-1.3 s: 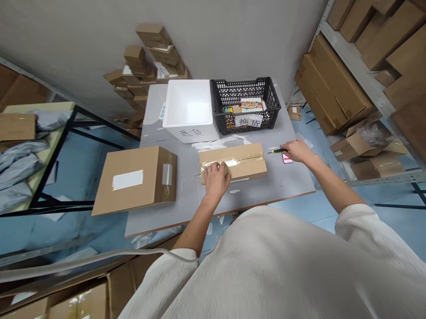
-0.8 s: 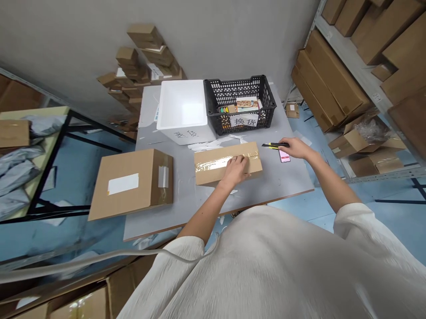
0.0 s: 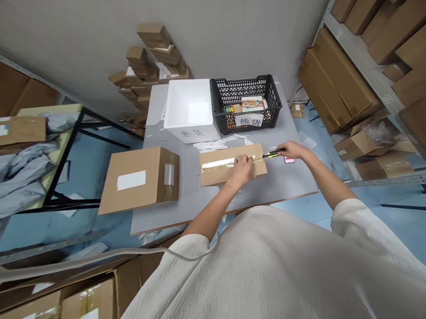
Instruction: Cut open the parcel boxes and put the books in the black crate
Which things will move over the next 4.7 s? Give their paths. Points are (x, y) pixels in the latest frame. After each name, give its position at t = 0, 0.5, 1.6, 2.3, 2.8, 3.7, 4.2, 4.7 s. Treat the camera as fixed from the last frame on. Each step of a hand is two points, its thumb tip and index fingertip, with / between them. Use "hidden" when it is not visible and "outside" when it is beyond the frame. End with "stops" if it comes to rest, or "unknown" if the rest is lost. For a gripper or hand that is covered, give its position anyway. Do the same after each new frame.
black and yellow utility knife: (274, 154) (277, 159) (276, 159) (275, 161) (275, 161) (269, 146) (241, 147) (251, 156)
left hand: (252, 178)/(253, 162) (252, 178)/(253, 162) (250, 158)/(251, 153) (252, 160)/(251, 145) (253, 158)/(250, 147) (244, 165)/(243, 155) (236, 179)/(235, 167) (220, 167)/(221, 159)
right hand: (278, 154)/(276, 154) (275, 162)/(279, 163) (279, 163)/(274, 157) (278, 165)/(273, 158) (277, 164)/(272, 157) (269, 151)/(268, 145) (242, 151)/(240, 146) (253, 161)/(252, 156)

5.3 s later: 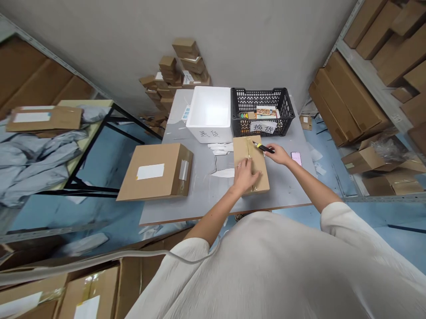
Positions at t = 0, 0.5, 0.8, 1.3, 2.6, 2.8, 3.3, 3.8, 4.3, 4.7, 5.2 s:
small oblong cardboard parcel box: (251, 164) (251, 164) (247, 165) (240, 163) stops
black and yellow utility knife: (264, 148) (257, 138) (267, 141) (271, 159) (277, 157) (278, 159) (286, 161) (284, 164) stops
left hand: (257, 171)/(252, 159) (269, 181)/(258, 161) (258, 185)/(257, 162) (234, 174)/(247, 159) (260, 173)/(263, 162) (259, 173)/(263, 162) (257, 162)/(260, 151) (256, 159)/(258, 154) (257, 158)/(257, 147) stops
right hand: (264, 153)/(264, 150) (255, 143)/(258, 141) (266, 145)/(268, 144) (270, 165)/(272, 163) (280, 157)/(277, 156) (280, 160)/(278, 160) (284, 162)/(288, 163) (281, 166)/(279, 163) (281, 168)/(277, 161) (279, 167)/(276, 160) (281, 166)/(280, 159)

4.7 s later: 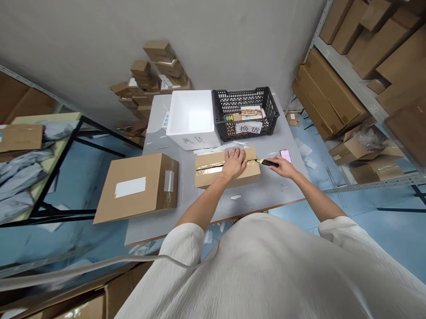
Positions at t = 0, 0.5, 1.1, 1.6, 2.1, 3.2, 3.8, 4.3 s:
small oblong cardboard parcel box: (227, 167) (227, 168) (227, 168) (231, 168) (229, 169) (237, 172) (236, 167) (243, 178)
black and yellow utility knife: (268, 162) (270, 161) (274, 155) (267, 159) (262, 162) (265, 160) (261, 168) (271, 167)
left hand: (246, 160)/(244, 151) (246, 160)/(245, 152) (245, 161)/(244, 152) (223, 170)/(217, 158) (216, 181)/(205, 166) (216, 178)/(211, 168) (221, 188)/(213, 177) (223, 198)/(216, 185)
right hand: (269, 166)/(265, 160) (270, 166)/(269, 159) (273, 160)/(273, 154) (264, 165)/(265, 159) (259, 168)/(262, 163) (262, 164)/(264, 162) (259, 173)/(263, 171) (269, 172)/(273, 171)

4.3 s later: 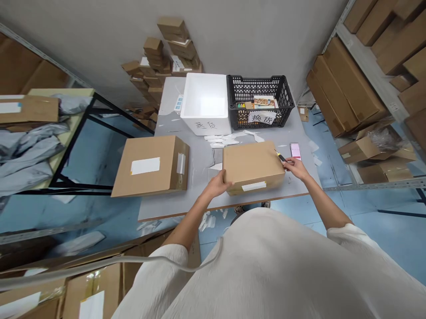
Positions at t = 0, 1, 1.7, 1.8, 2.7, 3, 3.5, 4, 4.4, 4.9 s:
small oblong cardboard parcel box: (253, 167) (251, 159) (248, 145) (248, 145) (250, 148) stops
black and yellow utility knife: (282, 158) (282, 139) (274, 141) (273, 141) (274, 136) (245, 140) (234, 145) (234, 144) (244, 143) (253, 142)
left hand: (232, 184)/(225, 171) (227, 159)/(230, 153) (239, 156)/(235, 143) (238, 155)/(234, 144) (241, 160)/(240, 148) stops
right hand: (280, 162)/(283, 163) (280, 143)/(281, 142) (270, 145)/(273, 143) (270, 146)/(272, 144) (270, 141)/(272, 139) (246, 142)/(246, 143) (232, 148)/(235, 147) (235, 145)/(236, 147) (244, 144)/(245, 145) (254, 143)/(255, 144)

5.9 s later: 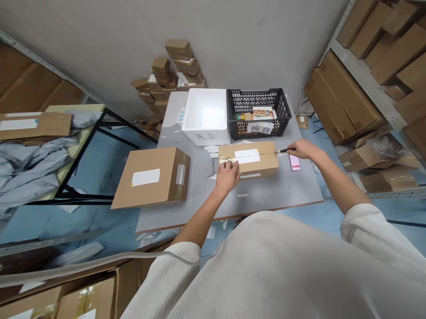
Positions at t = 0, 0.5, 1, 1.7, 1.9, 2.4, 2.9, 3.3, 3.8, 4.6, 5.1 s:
black and yellow utility knife: (286, 151) (291, 152) (287, 151) (283, 152) (284, 154) (286, 157) (287, 160) (288, 160) (288, 160) (291, 156) (284, 160)
left hand: (239, 173)/(237, 162) (256, 171)/(255, 157) (254, 172)/(254, 157) (254, 174)/(254, 158) (254, 174)/(255, 158) (254, 174)/(255, 158) (254, 174)/(255, 158) (254, 174)/(255, 158) (254, 173)/(255, 157) (256, 161)/(254, 149) (254, 158)/(254, 143)
right hand: (287, 152)/(289, 154) (294, 153)/(294, 157) (289, 152)/(289, 154) (287, 152)/(284, 153) (288, 155)/(286, 157) (286, 160)/(288, 162) (287, 162)/(288, 164) (289, 162)/(291, 164) (287, 161)/(289, 164) (291, 155)/(290, 157) (286, 164)/(282, 158)

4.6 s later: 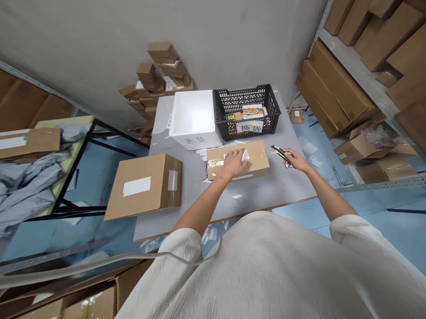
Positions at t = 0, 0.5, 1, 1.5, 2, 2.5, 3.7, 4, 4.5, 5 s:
small oblong cardboard parcel box: (238, 161) (237, 161) (238, 161) (238, 161) (239, 164) (239, 164) (232, 164) (237, 164) (231, 160) (226, 165)
black and yellow utility knife: (282, 154) (275, 158) (276, 155) (280, 151) (274, 140) (249, 146) (250, 153) (245, 141) (252, 143) (256, 154)
left hand: (246, 162)/(244, 150) (245, 158)/(244, 143) (245, 156)/(241, 146) (245, 157)/(242, 147) (244, 164)/(242, 155) (239, 175)/(238, 166) (236, 167)/(232, 158) (254, 176)/(244, 159) (235, 177)/(238, 157) (240, 176)/(239, 160)
right hand: (282, 153)/(281, 155) (277, 163)/(273, 156) (277, 160)/(274, 153) (280, 154)/(277, 148) (272, 145)/(272, 140) (250, 150)/(249, 146) (250, 158)/(251, 155) (244, 146)/(246, 143) (251, 147)/(253, 145) (254, 159)/(257, 159)

